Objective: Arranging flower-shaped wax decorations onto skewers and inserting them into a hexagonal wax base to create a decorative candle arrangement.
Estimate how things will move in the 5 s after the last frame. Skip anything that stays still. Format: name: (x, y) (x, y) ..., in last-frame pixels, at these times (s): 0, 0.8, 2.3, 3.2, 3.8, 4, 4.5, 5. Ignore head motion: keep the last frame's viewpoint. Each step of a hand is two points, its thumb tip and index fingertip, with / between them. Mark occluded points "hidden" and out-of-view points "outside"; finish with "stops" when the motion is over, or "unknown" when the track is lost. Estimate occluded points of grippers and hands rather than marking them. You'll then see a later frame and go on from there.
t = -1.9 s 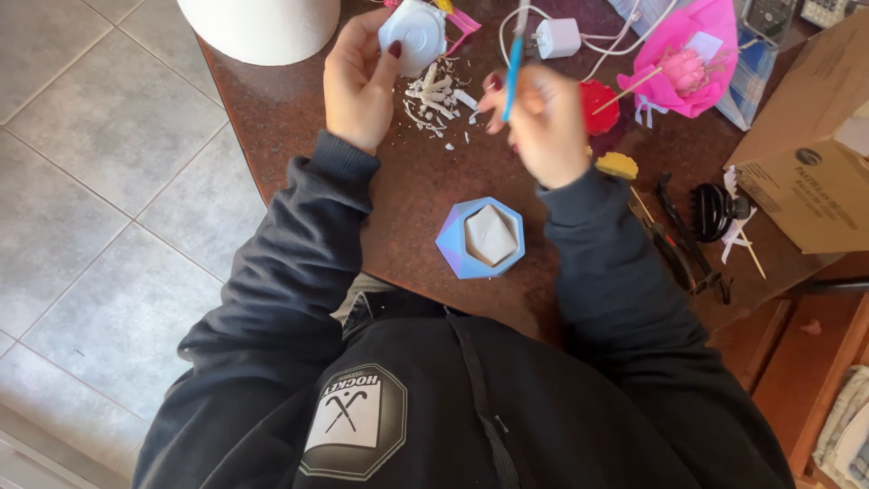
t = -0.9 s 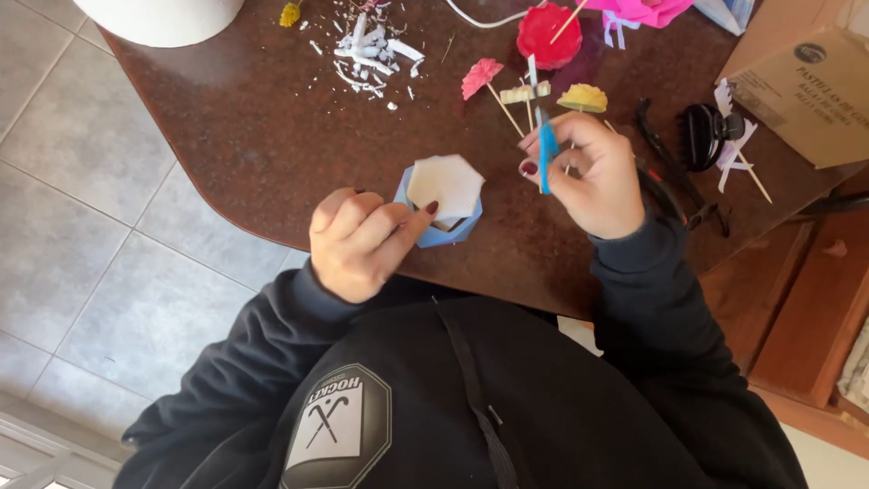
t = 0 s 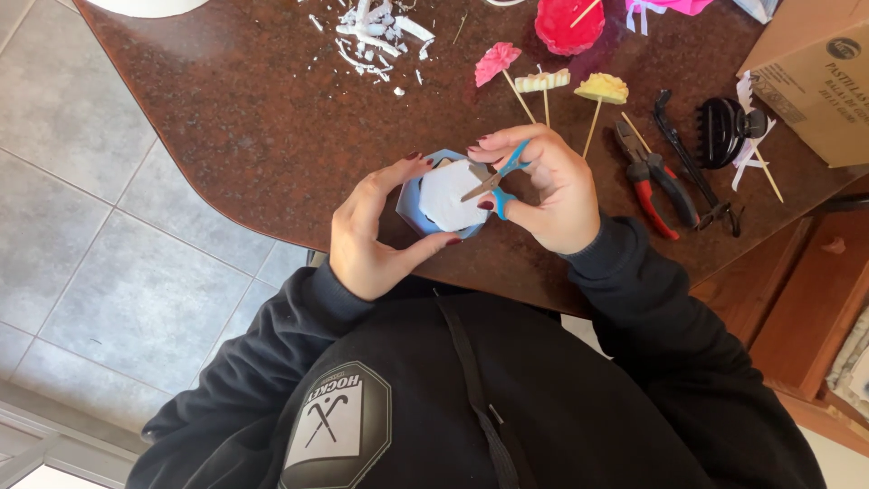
blue-handled scissors: (500, 178) (502, 189) (519, 231) stops
blue hexagonal pot: (440, 201) (439, 205) (441, 206) (441, 204) (450, 214) stops
left hand: (453, 238)/(413, 165) (437, 232)/(423, 155) (434, 233)/(429, 183) (433, 228)/(427, 187) (437, 253)/(443, 196) (440, 253)/(446, 196) (436, 256)/(445, 203) (435, 250)/(459, 204)
right hand: (488, 199)/(500, 173) (497, 208)/(508, 181) (481, 227)/(476, 191) (479, 224)/(471, 195) (469, 253)/(472, 209) (469, 253)/(473, 210) (488, 251)/(482, 199) (495, 248)/(481, 218)

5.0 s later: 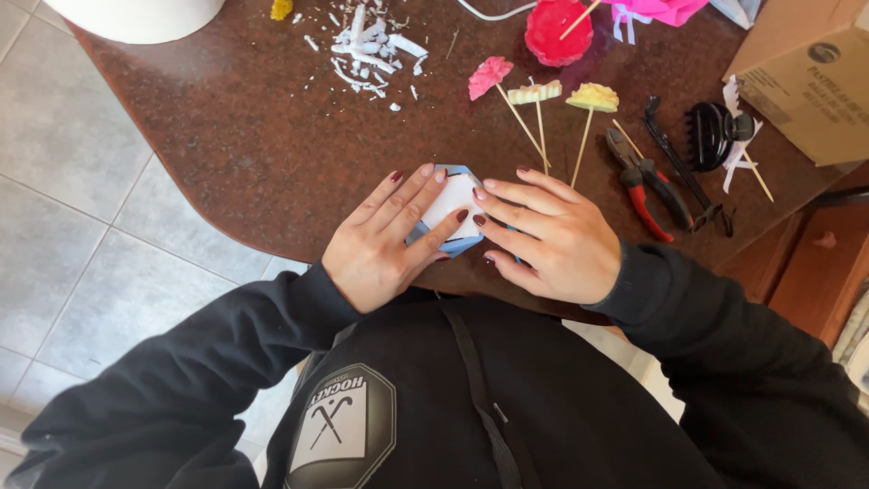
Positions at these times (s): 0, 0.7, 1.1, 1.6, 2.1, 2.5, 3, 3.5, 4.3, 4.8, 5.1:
white hexagonal foam piece: (451, 206) (456, 202) (366, 146) (354, 160) stops
left hand: (437, 255)/(460, 210) (453, 232)/(445, 168) (371, 170)/(344, 127) (421, 257)/(422, 208) (423, 259)/(414, 234) (427, 268)/(421, 233) (444, 257)/(425, 151) (468, 247)/(417, 151) (471, 244)/(424, 167) (468, 242)/(410, 144) (438, 124)/(437, 24)
right hand: (496, 253)/(482, 223) (519, 206)/(512, 168) (518, 193)/(509, 168) (478, 250)/(474, 214) (465, 271)/(469, 229) (456, 280)/(465, 232) (457, 195)/(453, 147) (450, 192)/(470, 163) (475, 214)/(485, 169) (455, 164)/(456, 120) unknown

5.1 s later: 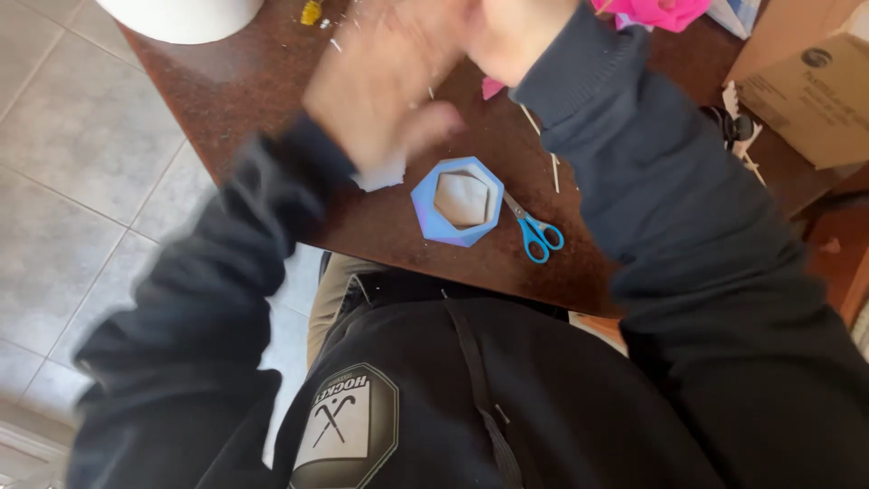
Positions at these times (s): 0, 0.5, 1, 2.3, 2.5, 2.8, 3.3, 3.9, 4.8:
white hexagonal foam piece: (380, 175) (362, 145) (472, 209) (470, 205) (470, 203) (474, 203) (472, 202) (471, 208) (470, 214)
blue hexagonal pot: (456, 201) (456, 201) (456, 201) (464, 210) (465, 209) (469, 207) (465, 207) (465, 212) (467, 216)
left hand: (450, 121)/(452, 22) (370, 183)/(346, 108) (448, 247)/(450, 149) (440, 244)/(447, 196) (442, 241)/(448, 193) (450, 237)/(447, 193) (457, 235)/(441, 193) (461, 246)/(451, 186) (481, 239)/(466, 176)

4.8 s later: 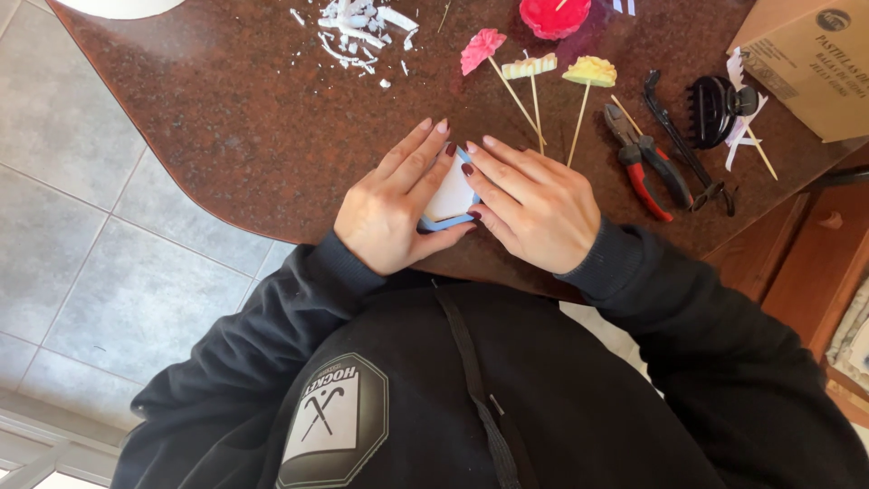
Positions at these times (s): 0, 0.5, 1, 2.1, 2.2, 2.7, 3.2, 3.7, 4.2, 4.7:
left hand: (466, 218)/(447, 152) (461, 219)/(446, 156) (459, 221)/(446, 162) (463, 233)/(429, 115) (463, 230)/(427, 111) (452, 237)/(429, 132) (433, 238)/(416, 210) stops
right hand: (480, 207)/(472, 169) (484, 208)/(481, 184) (487, 211)/(492, 170) (457, 240)/(453, 156) (456, 237)/(450, 157) (476, 233)/(472, 212) (471, 226)/(467, 214) (469, 234)/(475, 213) (466, 233)/(475, 215) (474, 227)/(481, 202)

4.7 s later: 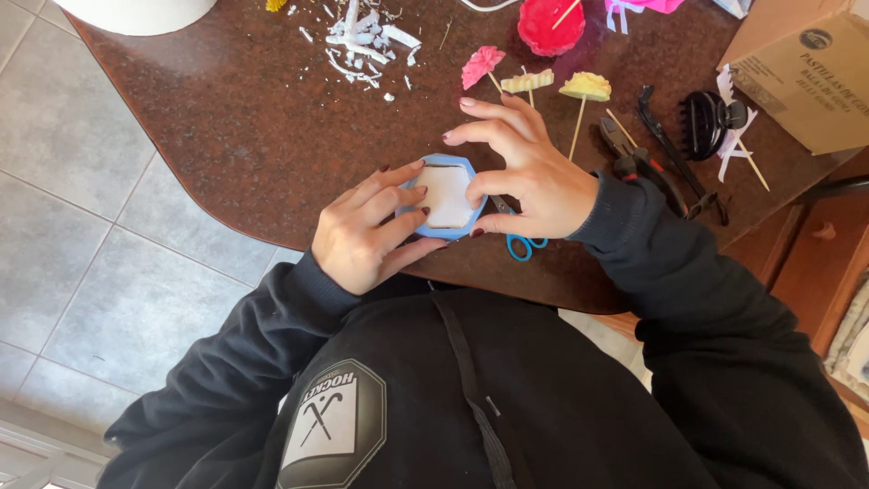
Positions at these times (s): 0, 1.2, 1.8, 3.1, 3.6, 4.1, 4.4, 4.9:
white hexagonal foam piece: (444, 196) (362, 140) (347, 180) (462, 171) stops
blue-handled scissors: (517, 236) (547, 187) (578, 206) stops
blue hexagonal pot: (443, 198) (367, 145) (349, 183) (449, 178) (449, 178) (449, 178) (449, 178) (470, 174)
left hand: (436, 245)/(420, 219) (403, 186)/(284, 64) (386, 217)/(269, 99) outside outside outside/(323, 6) (426, 165)/(404, 82) (458, 219)/(443, 119)
right hand: (477, 235)/(484, 211) (523, 253)/(509, 236) (403, 65)/outside outside unknown

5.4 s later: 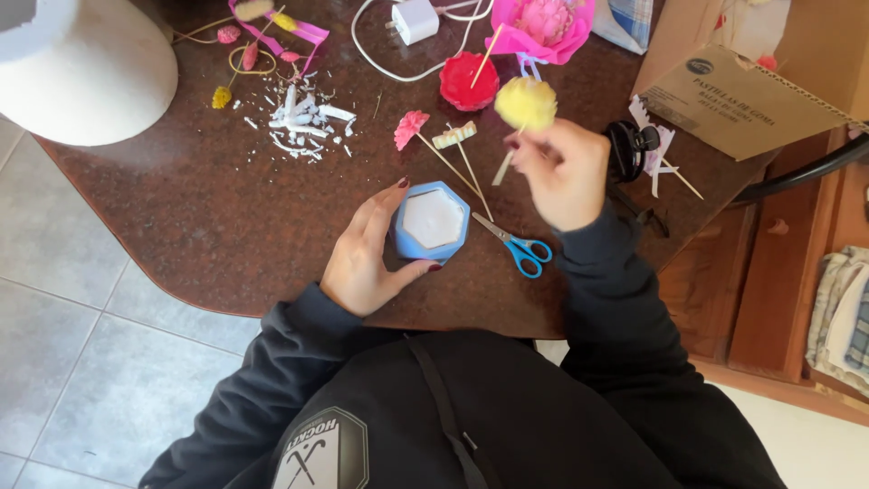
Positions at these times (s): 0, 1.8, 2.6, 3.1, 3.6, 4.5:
yellow wax flower on skewer: (525, 103) (446, 182) (447, 186) (427, 187) (430, 191) (435, 181)
left hand: (430, 263)/(401, 188) (426, 268)/(412, 205) stops
right hand: (515, 146)/(515, 145) (447, 201)/(444, 191) (448, 202)/(440, 185) (440, 205)/(426, 189) stops

